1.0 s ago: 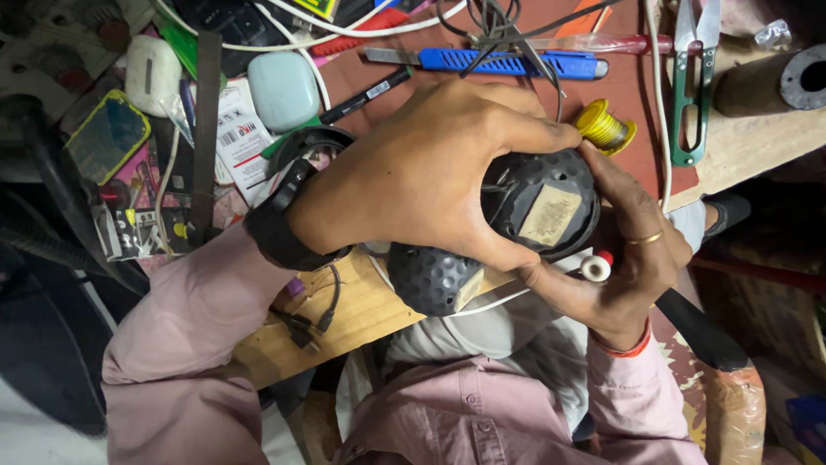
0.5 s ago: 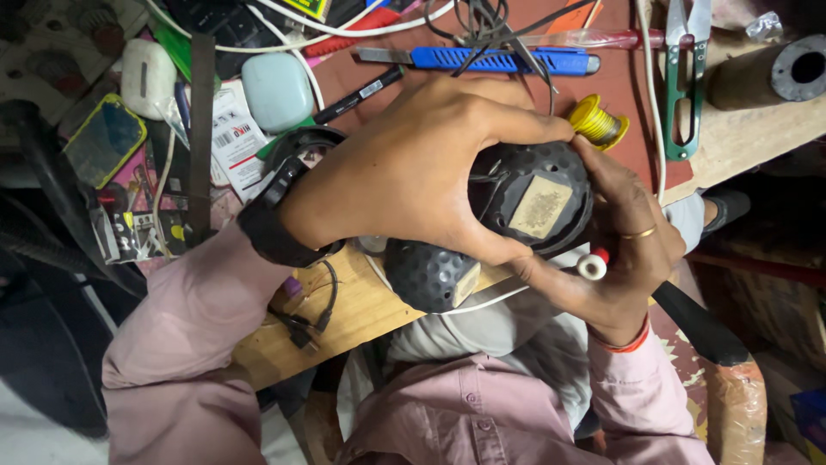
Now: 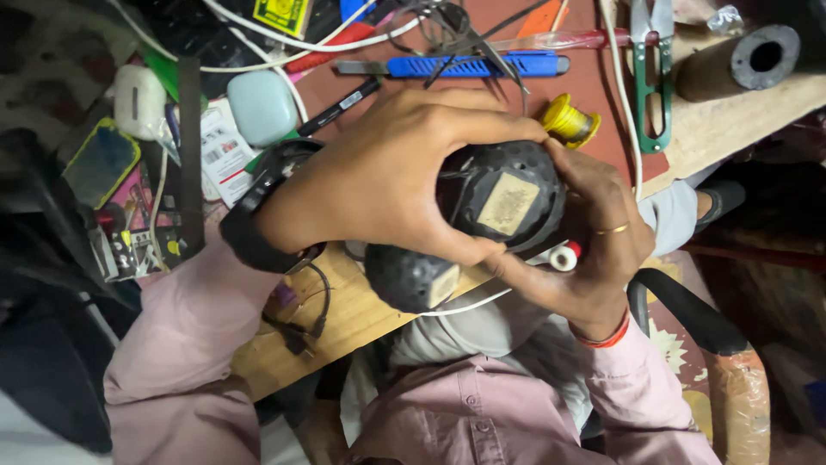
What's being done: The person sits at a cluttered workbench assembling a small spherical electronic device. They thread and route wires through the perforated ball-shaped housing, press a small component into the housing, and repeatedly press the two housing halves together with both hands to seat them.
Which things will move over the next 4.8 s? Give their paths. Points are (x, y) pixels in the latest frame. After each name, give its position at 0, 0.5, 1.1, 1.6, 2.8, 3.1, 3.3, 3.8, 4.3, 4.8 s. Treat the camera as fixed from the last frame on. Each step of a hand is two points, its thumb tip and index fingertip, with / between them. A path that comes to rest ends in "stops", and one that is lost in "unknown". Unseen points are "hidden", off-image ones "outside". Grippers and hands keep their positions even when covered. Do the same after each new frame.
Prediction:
black dimpled ball-shaped housing: (501, 194) (516, 206) (530, 214) stops
red screwdriver with white cap: (565, 254) (787, 217) (708, 250) hidden (621, 221) (626, 203) (623, 211) stops
left hand: (492, 251)/(539, 130) (523, 256)/(547, 161) (510, 227)/(565, 156) (537, 239)/(579, 156) (543, 227)/(558, 175) (532, 222)/(555, 184) (520, 228)/(545, 185) (531, 228)/(548, 185) (539, 227)/(553, 179) (527, 225)/(542, 185)
right hand: (489, 240)/(564, 156) (676, 228)/(743, 161) (643, 242)/(662, 225) (596, 238)/(634, 200) (598, 242)/(658, 228) (640, 203)/(664, 201) (656, 212)/(676, 212) (624, 225)/(667, 201) (607, 230)/(674, 202) (603, 226)/(655, 210)

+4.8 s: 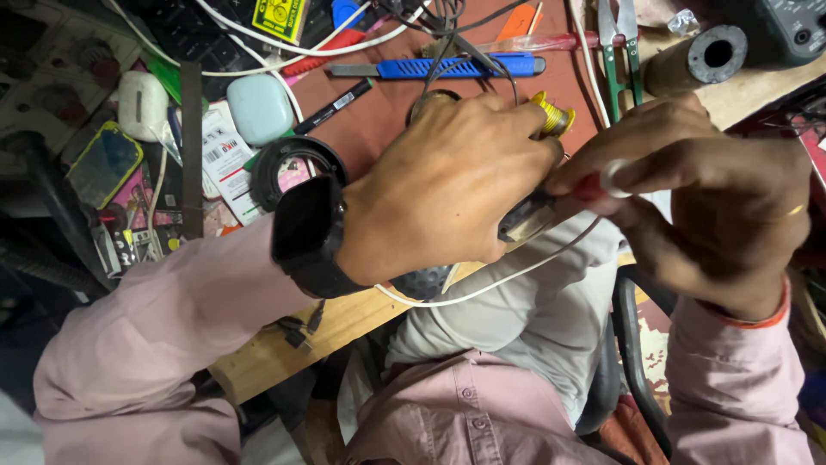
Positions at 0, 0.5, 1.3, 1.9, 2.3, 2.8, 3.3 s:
black dimpled ball-shaped housing: (519, 207) (520, 209) (507, 205) (495, 196) (487, 197) stops
red screwdriver with white cap: (591, 187) (595, 191) (693, 194) (549, 227) (538, 243) stops
left hand: (512, 215)/(524, 176) (543, 221)/(545, 170) (529, 215)/(550, 160) (484, 261)/(540, 173) (499, 258)/(534, 181) (485, 249)/(524, 183) (500, 246)/(531, 173)
right hand: (577, 207)/(622, 189) (565, 222)/(634, 195) (643, 177)/(664, 134) (474, 259)/(534, 156) (474, 241)/(517, 153) (490, 243)/(517, 158) (483, 235)/(520, 160)

